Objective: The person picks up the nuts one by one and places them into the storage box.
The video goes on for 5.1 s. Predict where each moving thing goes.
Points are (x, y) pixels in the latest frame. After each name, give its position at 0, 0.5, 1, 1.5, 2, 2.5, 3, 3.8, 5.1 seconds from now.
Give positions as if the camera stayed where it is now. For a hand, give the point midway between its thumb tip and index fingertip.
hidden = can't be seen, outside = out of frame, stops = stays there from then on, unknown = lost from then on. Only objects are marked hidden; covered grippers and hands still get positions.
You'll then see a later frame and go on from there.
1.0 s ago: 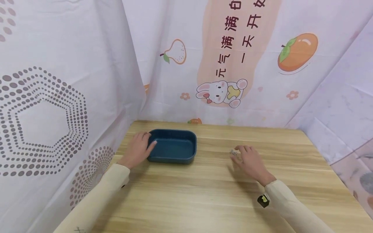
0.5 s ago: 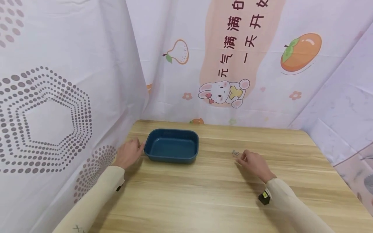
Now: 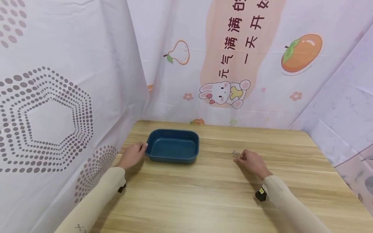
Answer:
small silver metal nut: hidden hidden hidden hidden hidden hidden (235, 153) (226, 152) (214, 149)
right hand: (238, 161) (238, 159) (238, 158) (239, 159) (240, 159) (239, 158) (235, 155) (228, 154) (213, 151)

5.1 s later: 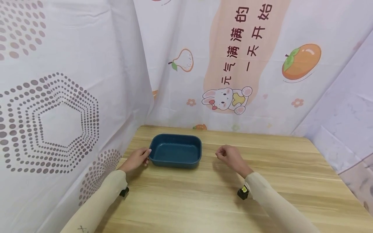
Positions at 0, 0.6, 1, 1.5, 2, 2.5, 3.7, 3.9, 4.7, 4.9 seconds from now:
small silver metal nut: (216, 154) (209, 152) (205, 153) (203, 154) (200, 155) (199, 155) (164, 155) stops
right hand: (216, 156) (209, 155) (204, 155) (202, 157) (199, 158) (198, 158) (207, 158) (210, 158) (228, 157) (233, 157)

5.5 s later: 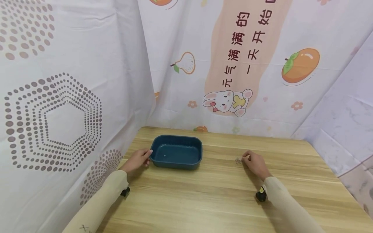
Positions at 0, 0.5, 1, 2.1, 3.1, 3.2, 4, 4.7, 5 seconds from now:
small silver metal nut: hidden hidden hidden hidden hidden (243, 161) (239, 157) (232, 157) (229, 156)
right hand: (243, 159) (242, 162) (242, 162) (244, 163) (245, 162) (244, 161) (240, 160) (233, 158) (230, 158)

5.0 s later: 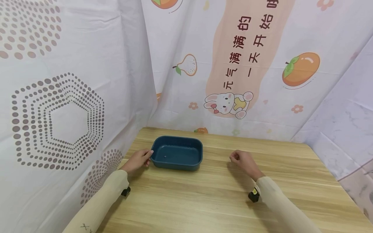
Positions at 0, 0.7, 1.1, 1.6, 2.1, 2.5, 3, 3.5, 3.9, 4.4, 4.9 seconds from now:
small silver metal nut: (230, 158) (224, 157) (221, 157) (217, 157) (214, 157) (211, 157) (207, 157) (204, 158) (202, 158) (199, 158) (199, 159)
right hand: (230, 159) (224, 158) (221, 159) (217, 159) (213, 160) (211, 159) (207, 159) (203, 160) (201, 161) (198, 162) (198, 162)

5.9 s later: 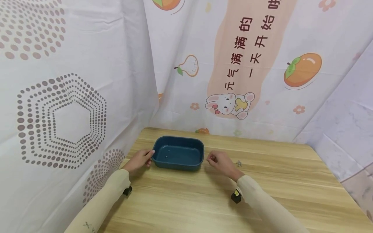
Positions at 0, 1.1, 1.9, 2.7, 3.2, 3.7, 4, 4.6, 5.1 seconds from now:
right hand: (206, 162) (236, 165) (241, 167) (241, 167) (241, 167) (241, 168) (241, 167) (240, 165) (239, 164)

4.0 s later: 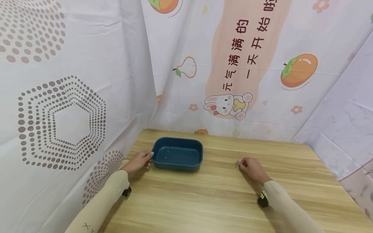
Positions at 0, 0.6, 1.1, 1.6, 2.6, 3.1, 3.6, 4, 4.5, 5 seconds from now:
small silver metal nut: hidden (239, 162) (236, 162) (234, 160) (229, 160) (225, 159) (222, 159) (218, 158) (214, 158) (211, 158)
right hand: (240, 167) (239, 165) (237, 164) (235, 163) (229, 162) (226, 162) (222, 162) (218, 161) (215, 161) (210, 161)

